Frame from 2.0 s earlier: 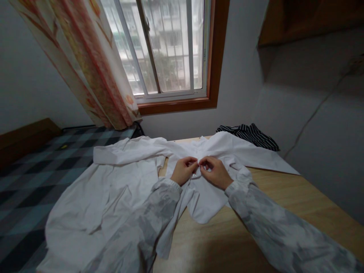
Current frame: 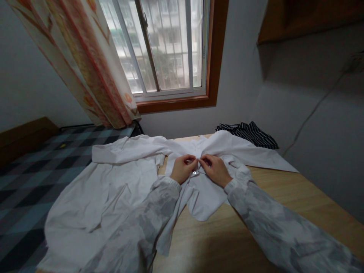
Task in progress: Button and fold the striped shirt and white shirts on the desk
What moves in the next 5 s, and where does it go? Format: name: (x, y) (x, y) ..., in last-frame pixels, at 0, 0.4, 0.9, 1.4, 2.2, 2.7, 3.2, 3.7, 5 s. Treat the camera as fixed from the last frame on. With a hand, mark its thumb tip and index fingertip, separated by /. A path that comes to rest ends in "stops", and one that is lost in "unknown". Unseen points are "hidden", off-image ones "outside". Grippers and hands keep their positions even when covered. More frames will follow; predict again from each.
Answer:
white button-up shirt: (208, 171) (208, 170) (208, 171) (208, 170) (205, 170) (209, 168) (209, 168) (209, 164) (212, 161)
left hand: (199, 161)/(197, 161) (200, 161)/(196, 161) (199, 161)/(199, 161) (198, 161)/(197, 162) (196, 158)/(195, 156) (194, 176)/(192, 168) (196, 174)/(195, 178) (202, 175)/(201, 176) (204, 180)/(205, 179)
right hand: (199, 161)/(200, 163) (200, 160)/(199, 163) (201, 160)/(201, 165) (202, 161)/(201, 164) (208, 161)/(205, 157) (222, 183)/(216, 174) (215, 174)/(214, 175) (211, 171)/(210, 172) (207, 179)/(205, 177)

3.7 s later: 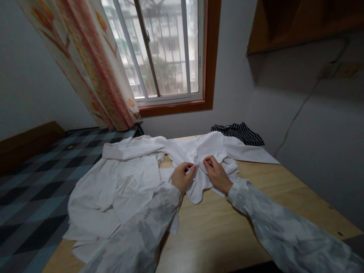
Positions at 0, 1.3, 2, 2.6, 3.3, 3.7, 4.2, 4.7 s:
left hand: (196, 167)/(196, 168) (198, 170)/(199, 170) (198, 168)/(198, 169) (199, 168)/(199, 169) (199, 169)/(198, 171) (201, 169)/(199, 170) (194, 161)/(192, 161) (168, 150)/(160, 154)
right hand: (204, 163)/(203, 164) (200, 169)/(199, 168) (199, 171)/(199, 169) (200, 169)/(199, 169) (200, 171)/(198, 172) (201, 171)/(200, 174) (210, 162)/(207, 164) (236, 146)/(240, 136)

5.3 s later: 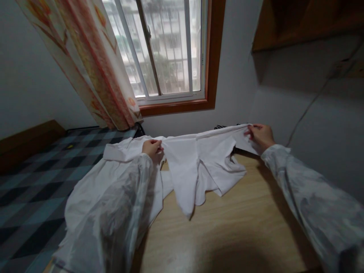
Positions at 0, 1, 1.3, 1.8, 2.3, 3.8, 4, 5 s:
white button-up shirt: (202, 159) (205, 154) stops
left hand: (164, 141)/(161, 143) (195, 169)/(194, 170) (192, 166)/(190, 167) (187, 164)/(190, 168) (197, 164)/(193, 170) (199, 168)/(201, 171) (200, 168)/(200, 172) (198, 169)/(198, 173)

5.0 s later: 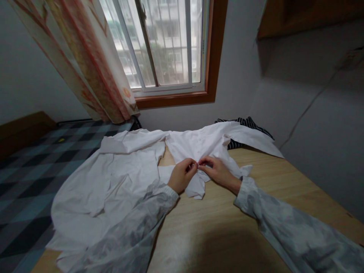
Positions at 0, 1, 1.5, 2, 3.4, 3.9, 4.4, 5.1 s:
white button-up shirt: (204, 147) (203, 147) (202, 147) (202, 149) (203, 151) (198, 166) (191, 166) (185, 167)
left hand: (197, 165)/(197, 169) (200, 165)/(200, 168) (187, 153)/(188, 153) (189, 155)/(189, 159) (204, 162)/(200, 160) (181, 176)/(181, 177) (165, 156)/(172, 147) (178, 136)/(178, 138)
right hand: (198, 166)/(198, 165) (200, 165)/(200, 166) (206, 161)/(204, 161) (211, 155)/(207, 161) (205, 180)/(197, 179) (217, 158)/(208, 145) (214, 146)/(212, 147) (199, 167)/(197, 145)

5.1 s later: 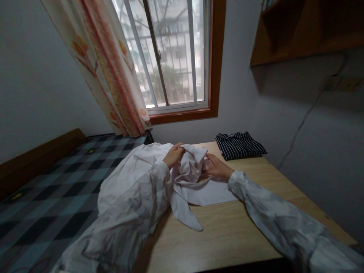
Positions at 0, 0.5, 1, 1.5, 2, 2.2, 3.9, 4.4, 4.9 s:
white button-up shirt: (191, 173) (181, 176) (186, 174) (191, 153) (206, 157) (210, 156) (199, 157) (200, 158) (198, 155)
left hand: (186, 150)/(186, 151) (170, 140)/(171, 148) (168, 162)/(164, 160) (145, 144)/(145, 144) (183, 162)/(182, 154) (189, 162)/(190, 156) (158, 140)/(157, 147) (151, 152)/(146, 150) (163, 152)/(160, 149)
right hand: (202, 174)/(200, 156) (188, 160)/(188, 158) (210, 145)/(210, 146) (237, 129)/(232, 128) (234, 137)/(234, 133) (238, 138)/(235, 135) (243, 132)/(246, 135) (250, 136)/(248, 136) (237, 139)/(238, 138)

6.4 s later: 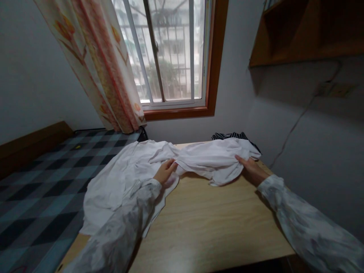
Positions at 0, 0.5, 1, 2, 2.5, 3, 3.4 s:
white button-up shirt: (210, 159) (211, 180) (211, 182) (206, 176) (201, 171) (200, 173) (198, 168)
left hand: (179, 163)/(179, 167) (176, 185)/(172, 187) (180, 190)/(178, 190) (143, 146)/(141, 147) unknown

